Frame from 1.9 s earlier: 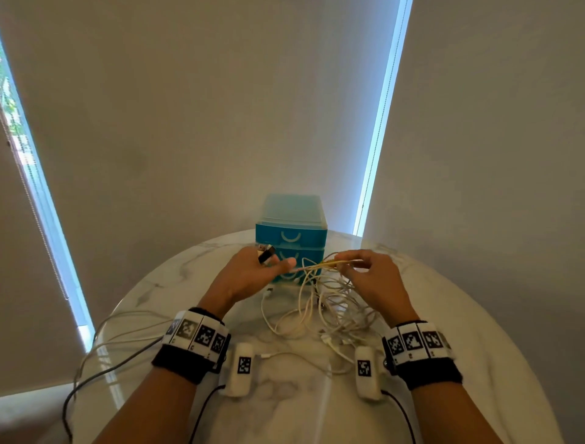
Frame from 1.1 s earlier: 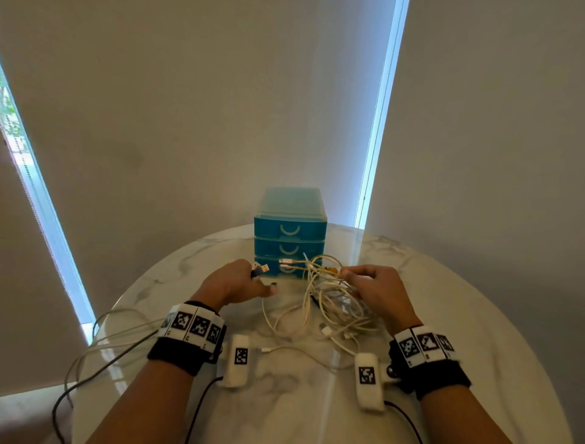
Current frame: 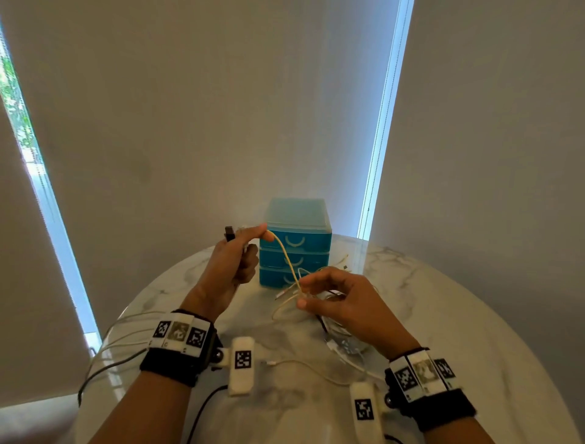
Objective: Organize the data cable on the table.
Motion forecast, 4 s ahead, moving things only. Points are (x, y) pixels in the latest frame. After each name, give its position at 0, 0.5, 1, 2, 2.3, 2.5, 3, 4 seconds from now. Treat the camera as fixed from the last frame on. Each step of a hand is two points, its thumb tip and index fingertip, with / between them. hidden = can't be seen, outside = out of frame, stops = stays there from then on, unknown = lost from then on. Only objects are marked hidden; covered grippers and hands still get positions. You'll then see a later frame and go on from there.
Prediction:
bunch of black and white data cables: (230, 235) (271, 256) (247, 246) (275, 269) (264, 261) (269, 278) (281, 282) (217, 226)
cream data cable: (287, 258) (326, 232) (309, 251) (334, 265) (328, 269) (337, 266) (333, 258) (281, 241)
tangle of white cables: (324, 311) (339, 297) (339, 302) (340, 312) (334, 313) (335, 310) (339, 306) (336, 324)
left hand: (263, 226)/(272, 239) (309, 260)/(306, 268) (277, 242)/(275, 254) (308, 274)/(307, 280) (294, 262)/(292, 268) (292, 283)/(297, 293) (307, 288)/(302, 303) (229, 204)/(256, 215)
right hand: (301, 301)/(304, 284) (349, 256)/(350, 251) (355, 249)/(335, 253) (359, 261)/(364, 257) (364, 274)/(357, 267) (368, 264)/(366, 255) (370, 247)/(360, 244) (323, 282)/(326, 273)

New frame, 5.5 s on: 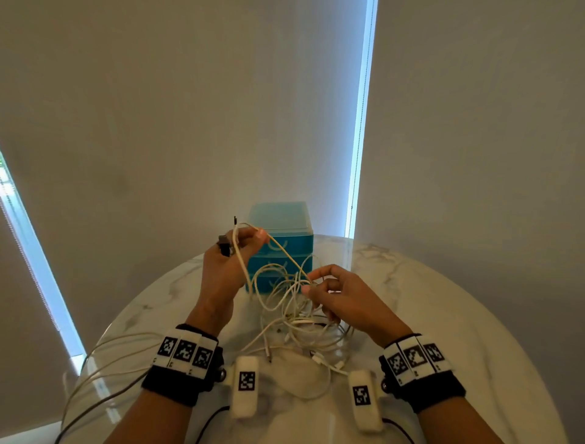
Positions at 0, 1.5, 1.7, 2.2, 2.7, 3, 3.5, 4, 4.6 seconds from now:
bunch of black and white data cables: (225, 245) (239, 250) (240, 252) (226, 251) (219, 245) (276, 279) (260, 258) (276, 273) (275, 270)
cream data cable: (283, 251) (284, 259) (287, 255) (279, 256) (281, 236) (391, 253) (392, 264) (363, 248) (367, 251)
tangle of white cables: (300, 309) (303, 305) (303, 306) (295, 310) (296, 312) (320, 280) (314, 292) (337, 267) (314, 310)
left hand: (259, 234)/(260, 236) (272, 240)/(271, 245) (276, 238)/(275, 241) (262, 239)/(264, 245) (254, 228)/(258, 230) (308, 288)/(313, 287) (287, 247)/(292, 246) (311, 286)/(303, 287) (309, 275)/(307, 266)
right hand: (305, 286)/(310, 279) (310, 281)/(310, 287) (313, 277)/(311, 250) (307, 264)/(298, 263) (305, 274)/(304, 272) (347, 242)/(348, 241) (338, 247)/(339, 249) (400, 236)/(392, 242) (327, 248)/(324, 252)

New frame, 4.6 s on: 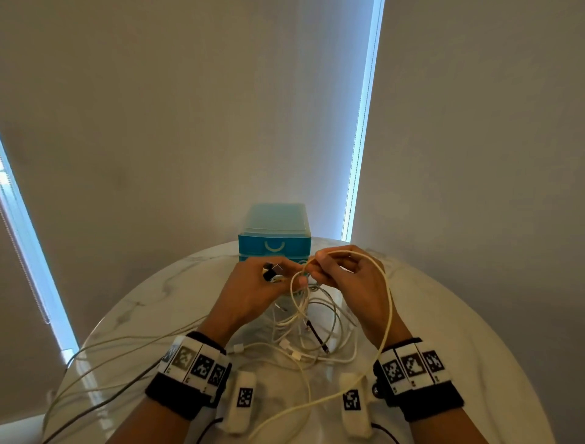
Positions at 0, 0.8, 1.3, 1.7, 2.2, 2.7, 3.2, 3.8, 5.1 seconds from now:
bunch of black and white data cables: (271, 272) (272, 275) (267, 267) (216, 240) (241, 247) (237, 253) (201, 253) (202, 252) (173, 236)
cream data cable: (366, 256) (364, 254) (362, 249) (269, 215) (297, 248) (354, 251) (259, 304) (218, 306) (297, 250)
tangle of white cables: (311, 316) (301, 312) (300, 307) (292, 298) (280, 310) (262, 324) stops
left hand: (305, 278)/(304, 269) (305, 290)/(301, 283) (302, 274)/(297, 272) (256, 234)/(251, 232) (283, 241)/(281, 235) (266, 238)/(274, 256) (207, 215)/(231, 236) (206, 222)/(215, 245) (168, 212)/(195, 235)
right hand: (325, 251)/(322, 255) (335, 249)/(326, 255) (329, 244)/(323, 246) (320, 306)/(316, 289) (294, 270)/(292, 271) (370, 251)/(356, 237) (236, 306)/(237, 304) (229, 375)/(222, 351) (318, 239)/(315, 232)

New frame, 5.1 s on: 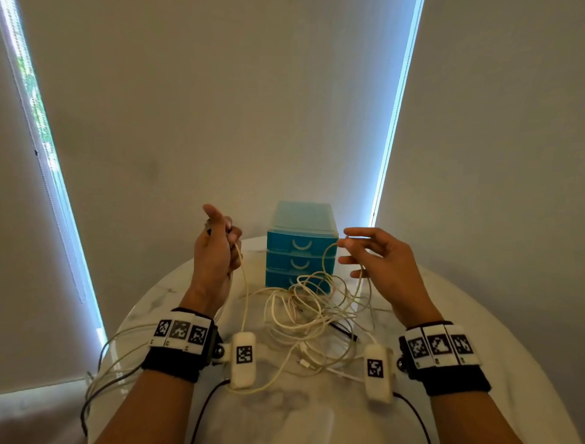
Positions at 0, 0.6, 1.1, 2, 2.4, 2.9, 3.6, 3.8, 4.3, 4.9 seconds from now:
bunch of black and white data cables: (212, 228) (254, 242) (208, 225) (193, 251) (257, 244) (231, 230) (158, 237) (186, 232) (216, 235) (231, 236)
cream data cable: (329, 249) (346, 242) (239, 289) (227, 276) (304, 250) (287, 204) (273, 190) (283, 186) (305, 225) (244, 276)
left hand: (208, 205)/(232, 228) (280, 226)/(271, 254) (212, 209)/(224, 227) (178, 223)/(189, 235) (287, 230)/(299, 245) (264, 216)/(266, 225) (175, 210)/(177, 217) (205, 211)/(209, 218) (232, 230)/(240, 238) (244, 224)/(254, 242)
right hand: (350, 240)/(347, 232) (377, 169)/(377, 161) (280, 369)/(268, 348) (274, 292)/(283, 287) (297, 208)/(306, 204) (297, 212)/(308, 204) (364, 161)/(366, 203) (369, 146)/(353, 162) (389, 200)/(398, 202) (296, 238)/(289, 234)

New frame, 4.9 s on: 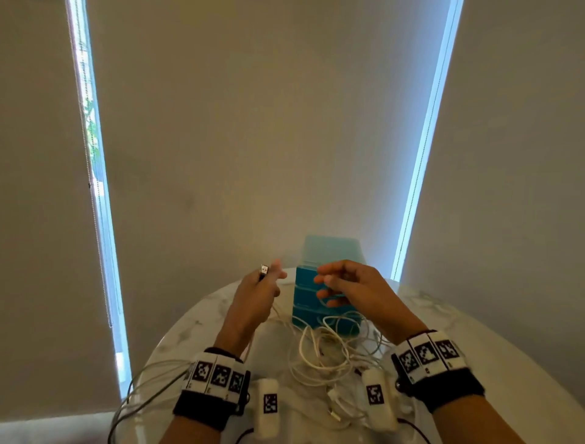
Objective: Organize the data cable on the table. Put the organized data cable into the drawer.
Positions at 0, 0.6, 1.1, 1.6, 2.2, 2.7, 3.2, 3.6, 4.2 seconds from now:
bunch of black and white data cables: (263, 272) (277, 273) (305, 297) (304, 293) (309, 306) (319, 306) (326, 316) (286, 282) (285, 267)
cream data cable: (274, 314) (260, 312) (247, 311) (323, 319) (321, 323) (319, 325) hidden hidden hidden
left hand: (276, 261)/(285, 279) (269, 240)/(286, 283) (292, 261)/(331, 286) (302, 254)/(331, 287) (315, 284)/(329, 298) (319, 286)/(332, 304) (330, 290)/(343, 302) (285, 252)/(297, 282) (278, 236)/(294, 263)
right hand: (329, 278)/(321, 273) (270, 322)/(259, 310) (310, 306)/(317, 290) (344, 307)/(354, 296) (334, 316)/(338, 307) (332, 315)/(335, 306) (333, 315)/(335, 307) (304, 363)/(298, 358) (254, 325)/(263, 306)

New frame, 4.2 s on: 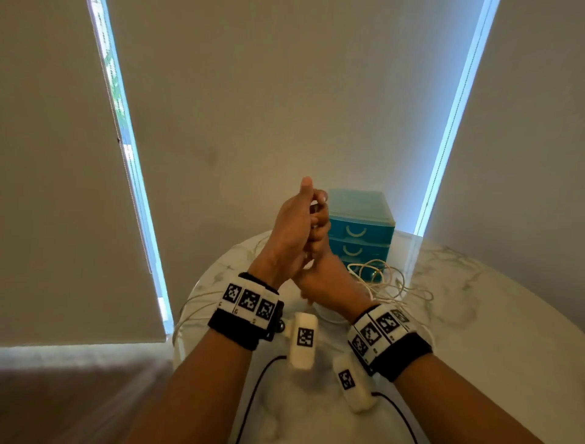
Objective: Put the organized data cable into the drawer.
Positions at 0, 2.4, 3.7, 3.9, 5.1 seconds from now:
bunch of black and white data cables: (314, 211) (31, 398) (349, 303) (359, 314) (343, 188)
left hand: (308, 179)/(323, 205) outside (423, 204)/(398, 266) (423, 204)/(409, 268) (262, 116)/(238, 144)
right hand: (284, 265)/(293, 247) (14, 411)/(31, 410) (346, 274)/(336, 286) (356, 272)/(353, 296) (421, 166)/(384, 178)

